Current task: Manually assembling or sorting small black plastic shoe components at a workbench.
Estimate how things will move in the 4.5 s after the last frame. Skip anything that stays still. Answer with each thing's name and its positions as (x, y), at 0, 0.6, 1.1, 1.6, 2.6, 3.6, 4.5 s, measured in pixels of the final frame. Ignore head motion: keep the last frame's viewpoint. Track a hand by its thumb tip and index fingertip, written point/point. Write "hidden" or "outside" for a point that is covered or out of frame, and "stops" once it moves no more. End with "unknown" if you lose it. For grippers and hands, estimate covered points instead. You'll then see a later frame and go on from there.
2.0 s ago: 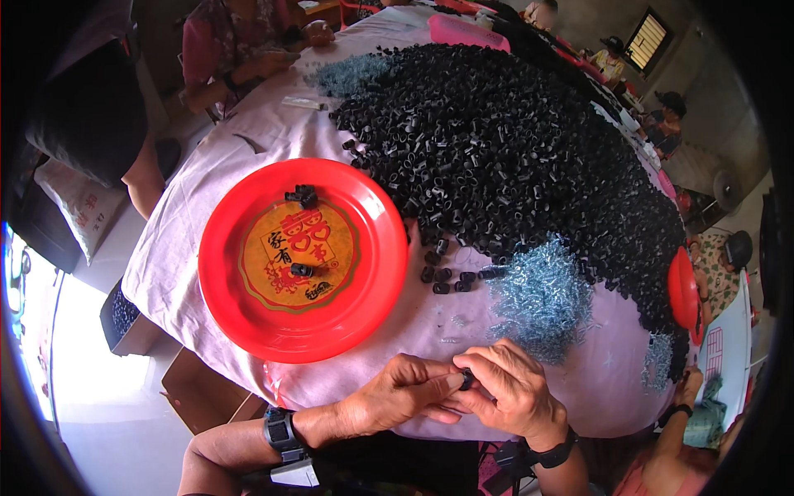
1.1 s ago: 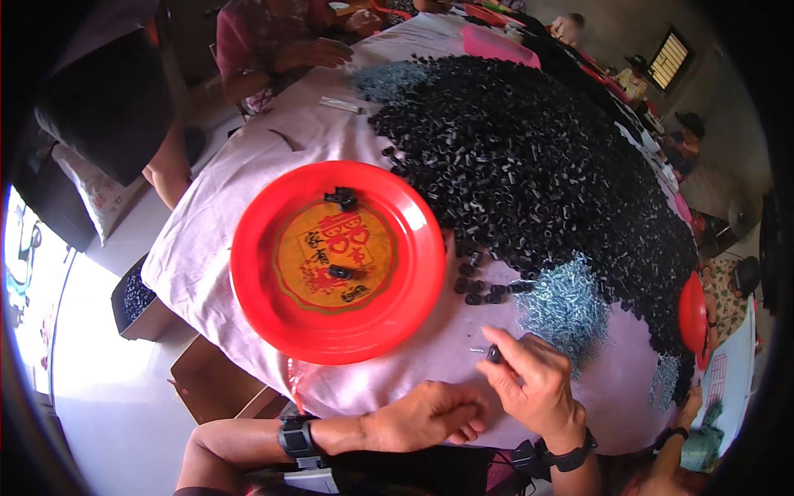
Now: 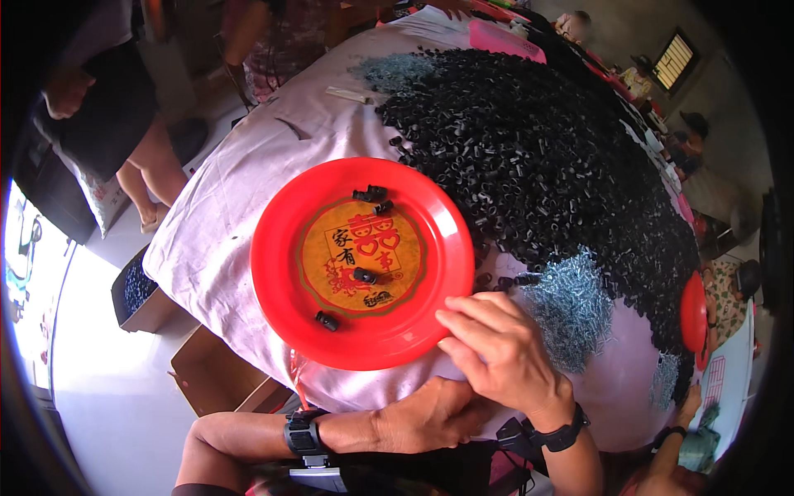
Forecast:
small metal spring: hidden hidden hidden hidden (513, 331) (491, 364) hidden
left hand: (488, 421)/(490, 416) (457, 408)/(461, 393) (477, 380)/(483, 371) (475, 368)/(478, 363) (470, 371)/(468, 366) (486, 370)/(497, 368) (474, 360)/(488, 356)
right hand: (447, 339)/(450, 317) (512, 336)/(511, 321) (488, 287)/(487, 277) (478, 295)/(474, 281) (527, 336)/(527, 325) (508, 377)/(496, 353) (520, 311)/(513, 283)

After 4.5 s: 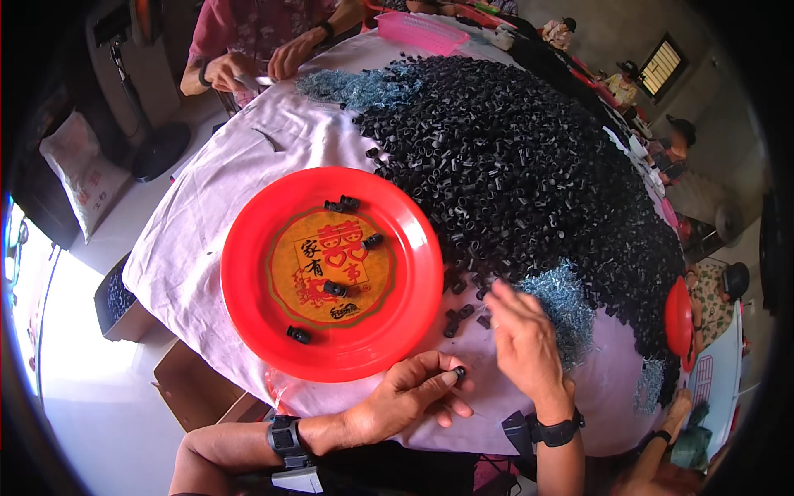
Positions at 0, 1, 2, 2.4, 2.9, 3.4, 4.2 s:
black plastic cord lock: (459, 372) (461, 378) (456, 388) (450, 376) (452, 379) (452, 379) (461, 388)
left hand: (450, 376)/(464, 371) (453, 380)/(464, 376) (447, 391)/(459, 388) (442, 380)/(456, 378) (444, 382)/(457, 379) (444, 383)/(459, 376) (455, 390)/(464, 391)
right hand: (498, 325)/(489, 296) (497, 273)/(501, 268) (488, 322)/(484, 311) (513, 308)/(512, 295) (527, 314)/(528, 301) (502, 315)/(503, 306) (467, 396)/(470, 378)

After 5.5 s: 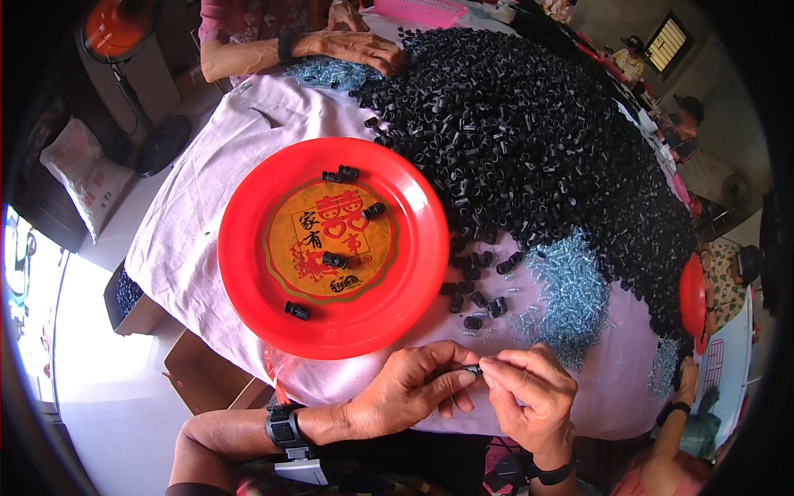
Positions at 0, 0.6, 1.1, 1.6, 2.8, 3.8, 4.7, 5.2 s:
black plastic cord lock: (473, 370) (476, 374) (479, 380) (477, 373) (482, 363) (482, 361) (487, 383) (485, 382)
left hand: (469, 376)/(475, 364) (471, 384)/(475, 372) (474, 388)/(478, 380) (477, 382)/(477, 374) (472, 366)/(489, 370) (476, 364)/(496, 366) (478, 392)/(492, 381) (480, 391)/(489, 380)
right hand: (490, 373)/(486, 357) (492, 379)/(489, 366) (492, 383)/(492, 372) (490, 382)/(488, 364) (469, 379)/(480, 341) (477, 368)/(482, 334) (500, 382)/(497, 370) (498, 385)/(497, 373)

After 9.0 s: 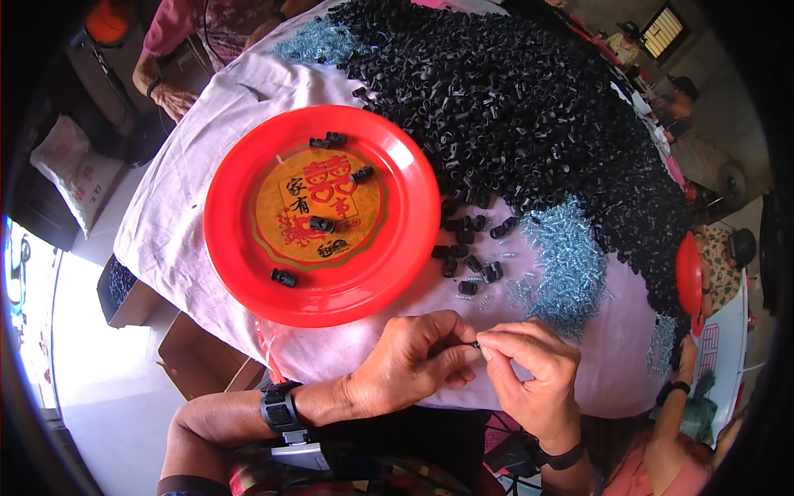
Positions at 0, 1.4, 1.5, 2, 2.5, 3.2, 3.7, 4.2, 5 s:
black plastic cord lock: (476, 345) (483, 342) (482, 340) (478, 332) (452, 286) (364, 203) stops
left hand: (474, 354)/(475, 349) (472, 349)/(490, 352) (474, 347)/(490, 352) (465, 325)/(486, 338) (462, 386)/(470, 383) (462, 381)/(465, 376) (456, 372)/(461, 356) (442, 356)/(448, 335) (438, 358)/(448, 340)
right hand: (488, 350)/(487, 336) (473, 352)/(483, 315) (470, 353)/(479, 315) (468, 335)/(478, 306) (444, 298)/(441, 242) (400, 223)/(395, 154) (518, 299)/(514, 284) (515, 260)/(511, 251) (519, 224)/(515, 211)

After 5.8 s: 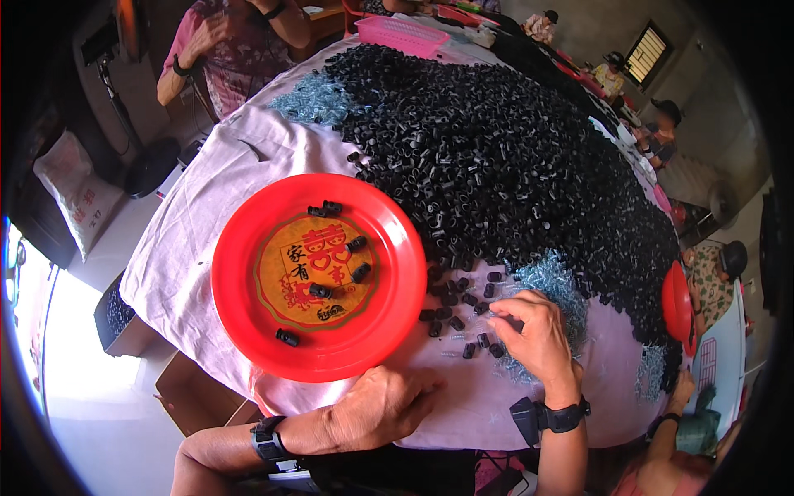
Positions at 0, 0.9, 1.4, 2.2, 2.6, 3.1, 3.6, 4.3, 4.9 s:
small metal spring: (490, 315) (460, 395) (459, 382) (487, 352) (485, 353) (482, 355) (483, 359) (499, 348) (499, 351)
bunch of small black plastic parts: (440, 316) (440, 316) (440, 316) (434, 311) (433, 294) (439, 304) (437, 329) (448, 340) hidden
left hand: (429, 402)/(438, 385) (451, 390)/(441, 394) (448, 375)/(451, 385) (435, 370)/(458, 335) (435, 350)/(454, 321) (454, 342)/(464, 306) (427, 400)/(453, 364) (413, 357)/(439, 310) (479, 320)/(489, 277)
right hand: (498, 320)/(498, 309) (468, 395)/(467, 384) (466, 394)/(473, 374) (494, 354)/(496, 346) (489, 359)/(491, 353) (487, 361)/(490, 355) (491, 362)/(494, 356) (504, 354)/(508, 349) (503, 358)/(507, 352)

